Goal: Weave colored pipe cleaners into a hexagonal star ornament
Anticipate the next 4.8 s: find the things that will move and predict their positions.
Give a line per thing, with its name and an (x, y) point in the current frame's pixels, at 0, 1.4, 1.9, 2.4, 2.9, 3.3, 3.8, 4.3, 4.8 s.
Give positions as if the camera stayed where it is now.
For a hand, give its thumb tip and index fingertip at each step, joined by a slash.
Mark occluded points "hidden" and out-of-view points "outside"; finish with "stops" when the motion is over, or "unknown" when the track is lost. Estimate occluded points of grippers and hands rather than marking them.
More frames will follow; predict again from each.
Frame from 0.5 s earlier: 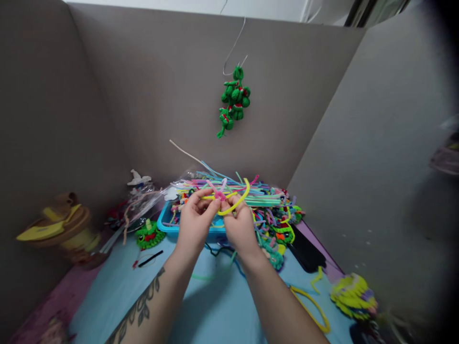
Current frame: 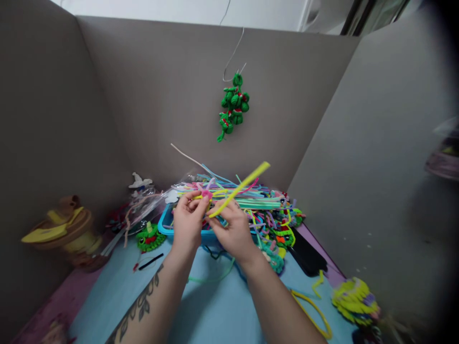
pink and yellow pipe cleaner ornament: (207, 195) (220, 203) (224, 202) (224, 205) (212, 201) (214, 213) (208, 207) (210, 203) (212, 201)
left hand: (211, 197)/(202, 193) (223, 206)/(209, 199) (225, 212)/(207, 186) (222, 211)/(208, 186) (212, 206)/(199, 187) (216, 221)/(208, 197) (212, 214)/(203, 196) (210, 209)/(201, 194) (210, 207)/(202, 194)
right hand: (208, 216)/(205, 217) (227, 201)/(226, 202) (230, 200)/(235, 195) (231, 203)/(242, 203) (251, 193)/(255, 184) (248, 197)/(240, 193) (238, 199)/(236, 196) (222, 205)/(227, 201) (220, 211)/(225, 202)

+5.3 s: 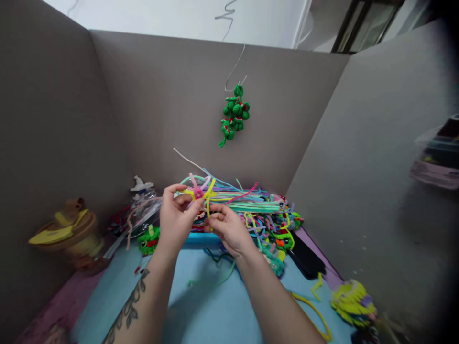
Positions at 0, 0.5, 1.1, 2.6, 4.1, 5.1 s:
pink and yellow pipe cleaner ornament: (199, 194) (186, 190) (221, 205) (201, 196) (216, 218) (223, 207)
left hand: (203, 200)/(187, 190) (192, 194)/(175, 187) (222, 212)/(209, 200) (209, 199)/(195, 194) (220, 221)/(217, 209) (224, 213)/(221, 204)
right hand: (206, 221)/(211, 211) (219, 223)/(210, 215) (229, 209)/(227, 209) (207, 228)/(197, 232) (219, 214)/(221, 219) (230, 202)/(227, 206)

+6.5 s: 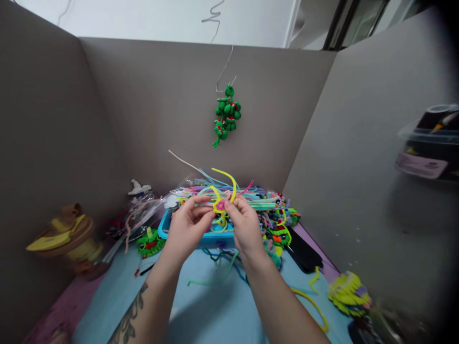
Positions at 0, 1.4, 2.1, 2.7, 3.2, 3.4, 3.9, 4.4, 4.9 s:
pink and yellow pipe cleaner ornament: (221, 205) (219, 209) (215, 208) (212, 214) (216, 217) (216, 218) (212, 218) (213, 213) (205, 218)
left hand: (217, 212)/(211, 201) (216, 215)/(210, 204) (219, 214)/(212, 207) (216, 216)/(209, 203) (217, 222)/(212, 212) (218, 224)/(214, 213) (210, 220)/(209, 206) (212, 215)/(207, 192) (204, 221)/(205, 200)
right hand: (226, 201)/(228, 212) (222, 205)/(227, 215) (222, 205)/(221, 209) (220, 210)/(218, 214) (221, 211)/(224, 216) (219, 211)/(222, 217) (216, 216)/(215, 219) (219, 211)/(221, 217) (228, 207)/(225, 201)

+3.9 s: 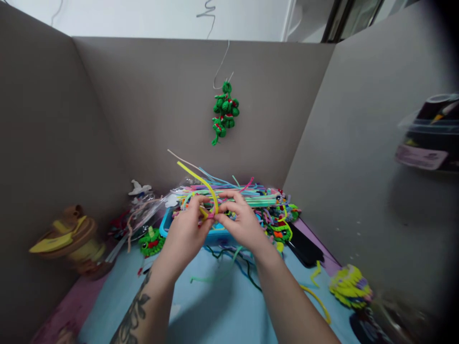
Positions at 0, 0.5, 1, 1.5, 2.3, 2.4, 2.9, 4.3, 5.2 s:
pink and yellow pipe cleaner ornament: (212, 215) (213, 210) (206, 215) (211, 230) (212, 216) (212, 216) (206, 209) (205, 206) (201, 203)
left hand: (211, 217)/(209, 203) (212, 213)/(207, 190) (204, 218)/(205, 198) (208, 231)/(215, 212) (204, 218)/(209, 204) (204, 218)/(209, 204) (204, 214)/(199, 197) (213, 213)/(199, 196) (209, 206)/(192, 194)
right hand: (216, 214)/(215, 216) (219, 208)/(221, 214) (228, 204)/(225, 198) (236, 202)/(224, 201) (227, 207)/(217, 206) (227, 206)/(216, 205) (234, 201)/(227, 195) (222, 203)/(229, 201) (226, 201)/(226, 204)

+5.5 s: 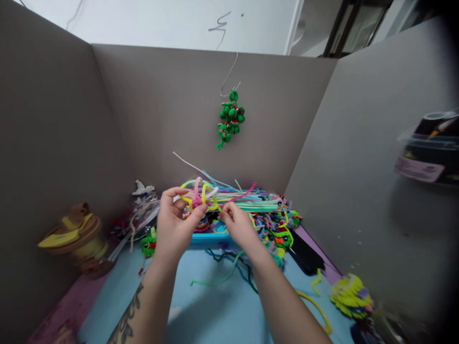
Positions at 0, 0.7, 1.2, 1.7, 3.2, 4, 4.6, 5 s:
pink and yellow pipe cleaner ornament: (197, 201) (213, 214) (213, 217) (212, 218) (216, 219) (204, 205) (195, 206) (201, 205)
left hand: (205, 204)/(188, 193) (218, 221)/(209, 205) (216, 224)/(210, 206) (215, 224)/(209, 206) (208, 220)/(210, 213) (204, 207)/(193, 199) (197, 203)/(187, 199) (204, 203)/(193, 198)
right hand: (222, 213)/(222, 217) (222, 216)/(215, 217) (219, 219)/(213, 219) (219, 219)/(214, 218) (218, 222)/(215, 225) (233, 200)/(236, 193) (253, 207)/(250, 212) (246, 209)/(239, 200)

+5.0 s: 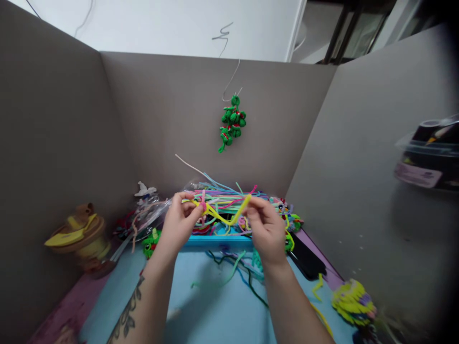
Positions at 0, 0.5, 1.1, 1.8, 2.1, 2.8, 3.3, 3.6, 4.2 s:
pink and yellow pipe cleaner ornament: (203, 206) (217, 218) (219, 212) (218, 211) (222, 215) (222, 217) (226, 216) (230, 216) (229, 219)
left hand: (206, 205)/(195, 200) (215, 217)/(212, 210) (211, 215)/(214, 203) (215, 214)/(212, 205) (216, 216)/(217, 209) (217, 214)/(210, 202) (217, 217)/(220, 212) (221, 216)/(224, 214) (221, 220)/(226, 219)
right hand: (247, 211)/(240, 203) (221, 218)/(218, 218) (220, 217)/(226, 220) (228, 210)/(228, 204) (228, 212)/(227, 215) (228, 213)/(228, 220) (231, 213)/(231, 220) (235, 212)/(233, 217) (233, 215)/(231, 221)

